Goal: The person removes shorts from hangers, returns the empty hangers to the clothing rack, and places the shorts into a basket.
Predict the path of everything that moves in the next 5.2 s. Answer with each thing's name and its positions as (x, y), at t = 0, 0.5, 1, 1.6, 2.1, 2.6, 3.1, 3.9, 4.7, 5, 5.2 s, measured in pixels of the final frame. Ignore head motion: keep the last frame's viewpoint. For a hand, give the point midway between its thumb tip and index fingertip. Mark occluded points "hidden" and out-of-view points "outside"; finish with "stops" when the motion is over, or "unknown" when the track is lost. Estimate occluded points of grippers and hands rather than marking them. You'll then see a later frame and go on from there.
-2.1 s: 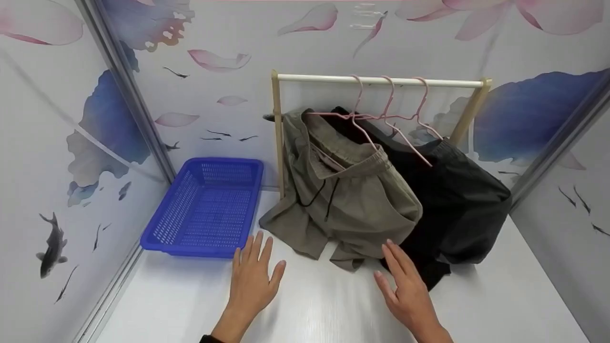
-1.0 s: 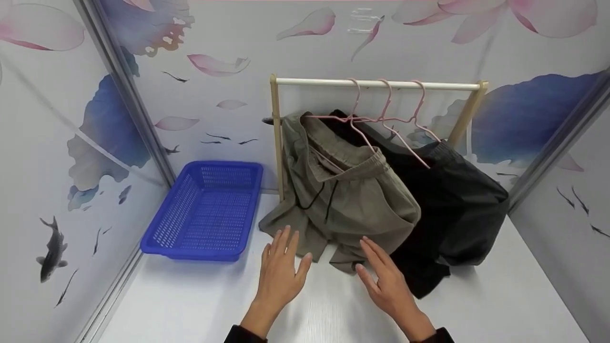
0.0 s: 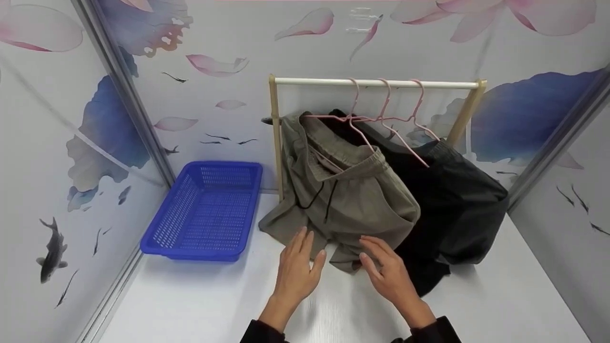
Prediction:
khaki drawstring shorts: (347, 200) (347, 200) (347, 200) (347, 200) (343, 198) (342, 197) (342, 197) (349, 195) (349, 217) (347, 225) (348, 229)
pink wire hanger: (349, 121) (349, 121) (349, 121) (349, 121) (348, 120) (348, 120) (348, 121) (361, 118) (362, 154) (364, 168) (367, 174)
left hand: (322, 241) (325, 238) (324, 231) (322, 225) (319, 228) (315, 229) (312, 230) (312, 232) (309, 238) stops
right hand: (364, 247) (378, 232) (399, 211) (403, 192) (397, 190) (392, 185) (397, 185) (412, 187) (415, 218) (414, 229) (415, 238)

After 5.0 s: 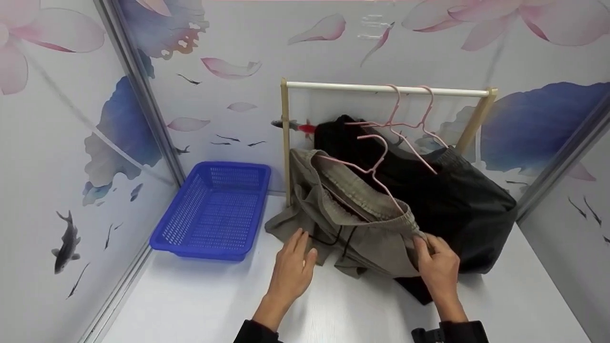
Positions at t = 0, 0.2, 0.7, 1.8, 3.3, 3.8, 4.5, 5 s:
khaki drawstring shorts: (353, 229) (353, 233) (351, 244) (339, 256) (343, 258) stops
pink wire hanger: (372, 172) (375, 179) (374, 201) (356, 225) (355, 233) (364, 232) stops
left hand: (315, 240) (316, 242) (314, 243) (305, 230) (299, 213) (307, 210) (311, 214) (302, 218)
right hand: (420, 236) (421, 245) (423, 264) (407, 278) (400, 288) (396, 284) (402, 289) (403, 291)

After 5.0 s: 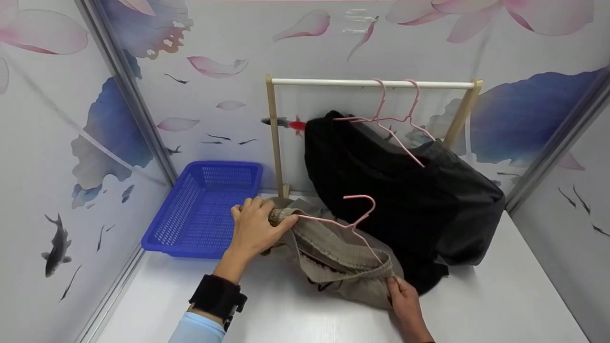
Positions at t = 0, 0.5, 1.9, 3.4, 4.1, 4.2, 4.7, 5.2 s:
pink wire hanger: (351, 228) (350, 228) (357, 231) (365, 236) (368, 239) (369, 239) stops
left hand: (292, 215) (289, 212) (282, 205) (274, 201) (267, 200) (266, 201) (268, 199) (273, 203)
right hand: (395, 284) (394, 284) (381, 271) (390, 275) (390, 273) (391, 274) (391, 271) (395, 272)

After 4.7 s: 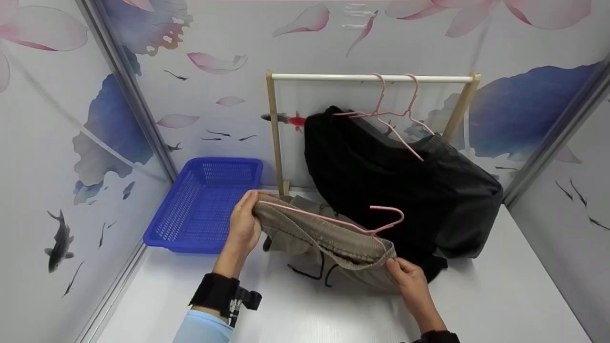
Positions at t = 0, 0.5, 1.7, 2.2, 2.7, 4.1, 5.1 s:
pink wire hanger: (372, 232) (373, 231) (369, 232) (368, 231) (370, 232) (387, 223) (371, 215)
left hand: (269, 193) (274, 197) (266, 212) (270, 224) (269, 220) (273, 224) (277, 213)

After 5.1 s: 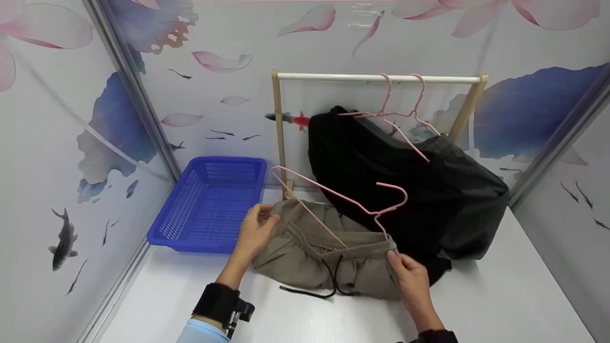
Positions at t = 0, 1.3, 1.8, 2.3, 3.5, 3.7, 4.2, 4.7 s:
pink wire hanger: (376, 215) (343, 221) (341, 219) (334, 216) (319, 210) (315, 209) (312, 206) (312, 205)
left hand: (281, 213) (332, 214) (333, 219) (325, 216) (309, 211) (307, 210) (303, 208) (302, 207)

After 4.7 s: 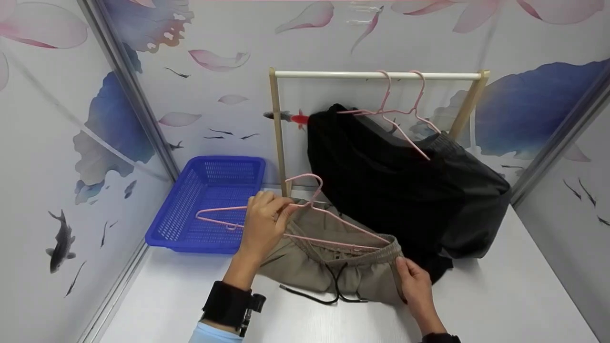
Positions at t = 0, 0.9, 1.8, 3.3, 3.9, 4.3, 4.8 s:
pink wire hanger: (311, 205) (314, 206) (325, 214) (357, 196) (380, 180) (385, 168) (386, 150)
left hand: (301, 207) (304, 208) (316, 214) (311, 207) (308, 210) stops
right hand: (401, 257) (404, 260) (402, 251) (405, 263) (416, 254) (421, 246) (423, 231)

